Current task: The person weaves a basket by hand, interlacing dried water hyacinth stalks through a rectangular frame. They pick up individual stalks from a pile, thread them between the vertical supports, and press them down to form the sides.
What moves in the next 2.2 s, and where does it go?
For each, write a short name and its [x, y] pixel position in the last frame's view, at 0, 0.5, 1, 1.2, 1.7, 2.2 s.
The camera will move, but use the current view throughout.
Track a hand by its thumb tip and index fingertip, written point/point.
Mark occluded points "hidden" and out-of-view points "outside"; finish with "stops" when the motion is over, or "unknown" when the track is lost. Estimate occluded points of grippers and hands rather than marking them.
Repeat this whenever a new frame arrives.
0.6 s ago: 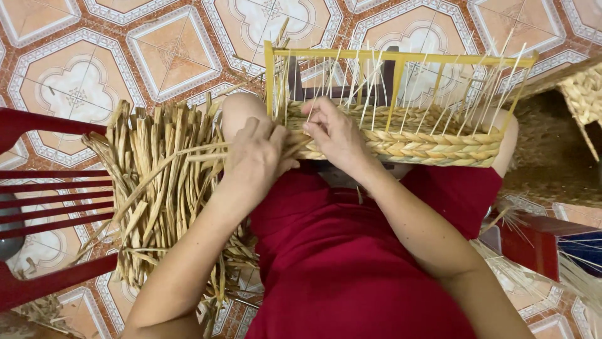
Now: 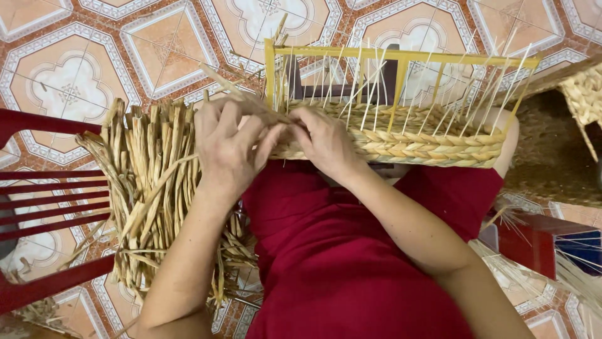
long water hyacinth stalk: [165, 179] [263, 197] [258, 199] [260, 196] [171, 179] [204, 43]
short water hyacinth stalk: [245, 96] [284, 68] [229, 130] [232, 136] hidden hidden
left hand: [280, 127]/[269, 119] [291, 119]/[289, 123] [274, 137]/[268, 121] [261, 140]/[263, 128] [267, 136]/[266, 127] [269, 129]/[258, 125]
right hand: [290, 127]/[293, 122] [308, 116]/[306, 113] [290, 127]/[286, 119] [291, 122]/[293, 117] [297, 114]/[294, 113] [278, 121]/[284, 118]

